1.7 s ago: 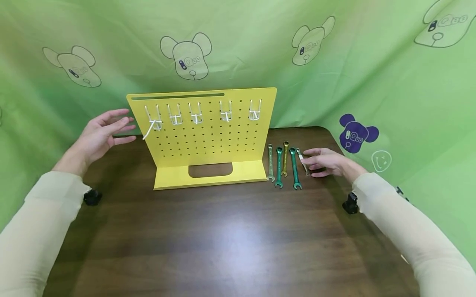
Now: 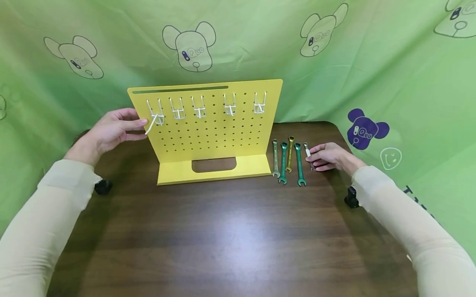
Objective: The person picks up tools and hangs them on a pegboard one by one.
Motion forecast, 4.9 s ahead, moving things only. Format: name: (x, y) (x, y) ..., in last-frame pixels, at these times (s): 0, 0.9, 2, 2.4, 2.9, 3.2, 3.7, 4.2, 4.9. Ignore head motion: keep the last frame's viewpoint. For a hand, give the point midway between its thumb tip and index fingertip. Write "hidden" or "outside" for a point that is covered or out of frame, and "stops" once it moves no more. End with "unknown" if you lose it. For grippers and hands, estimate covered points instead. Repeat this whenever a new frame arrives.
small silver wrench with white label: (309, 156) (308, 157) (279, 144) (251, 147) (189, 149) (171, 151) (166, 147) (165, 147) (167, 142)
right hand: (319, 156) (319, 160) (291, 148) (262, 149) (202, 151) (183, 153) (177, 150) (176, 149) (177, 142)

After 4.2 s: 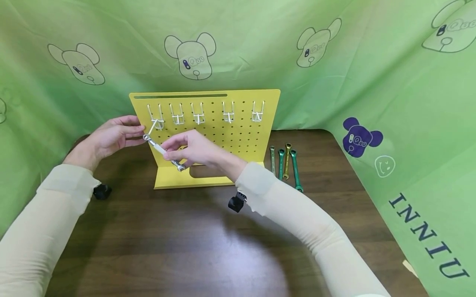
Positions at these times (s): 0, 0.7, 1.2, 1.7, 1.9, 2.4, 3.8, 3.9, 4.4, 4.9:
small silver wrench with white label: (164, 153) (166, 148) (162, 143) (162, 140) (163, 139) stops
right hand: (175, 155) (176, 148) (173, 144) (173, 140) (174, 139) (175, 141) (260, 160) (279, 161) (316, 166) (308, 168)

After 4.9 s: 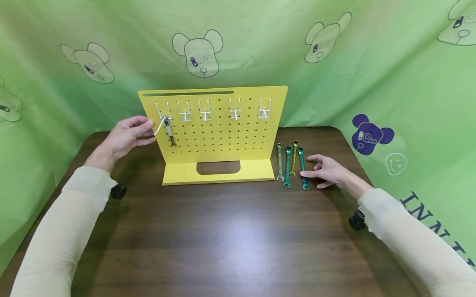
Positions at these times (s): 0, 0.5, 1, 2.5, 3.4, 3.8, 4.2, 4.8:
green combination wrench: (303, 168) (304, 169) (303, 168) (308, 169) (304, 156) (294, 149) (283, 152) (253, 149)
right hand: (316, 166) (316, 165) (318, 163) (316, 164) (314, 152) (304, 146) (293, 146) (262, 144)

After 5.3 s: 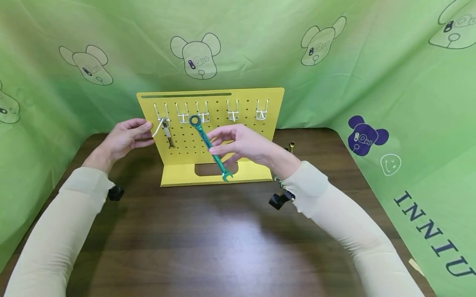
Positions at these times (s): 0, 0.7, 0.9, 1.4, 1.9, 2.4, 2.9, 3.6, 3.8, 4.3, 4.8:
green combination wrench: (211, 148) (198, 148) (196, 146) (195, 147) (193, 147) (188, 144) (187, 140) (188, 138) stops
right hand: (221, 146) (206, 144) (206, 144) (205, 143) (204, 145) (200, 143) (199, 139) (202, 139) (204, 140) (223, 144) (289, 141)

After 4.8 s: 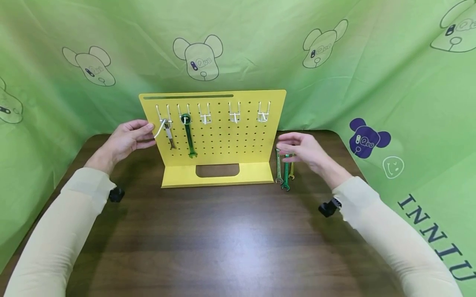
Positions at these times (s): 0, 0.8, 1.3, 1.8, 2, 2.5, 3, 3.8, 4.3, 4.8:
gold combination wrench: (292, 164) (292, 164) (293, 162) (293, 162) (293, 162) (297, 162) (298, 163) (301, 164) (293, 163) (275, 168)
right hand: (290, 143) (304, 156) (305, 156) (304, 157) (304, 157) (308, 158) (309, 159) (311, 160) (301, 159) (284, 164)

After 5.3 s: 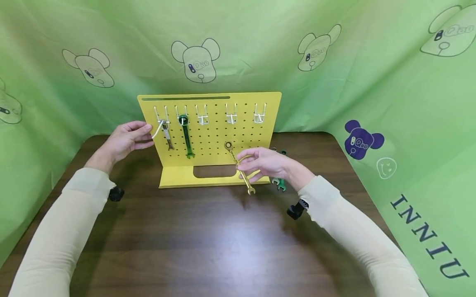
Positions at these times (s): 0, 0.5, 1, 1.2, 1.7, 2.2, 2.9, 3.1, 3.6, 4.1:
gold combination wrench: (239, 168) (221, 159) (212, 153) (212, 152) (212, 152) (212, 150) (210, 147) (208, 146) (205, 141) (203, 137)
right hand: (249, 164) (232, 156) (223, 150) (222, 149) (223, 148) (222, 147) (221, 146) (219, 145) (216, 141) (215, 139)

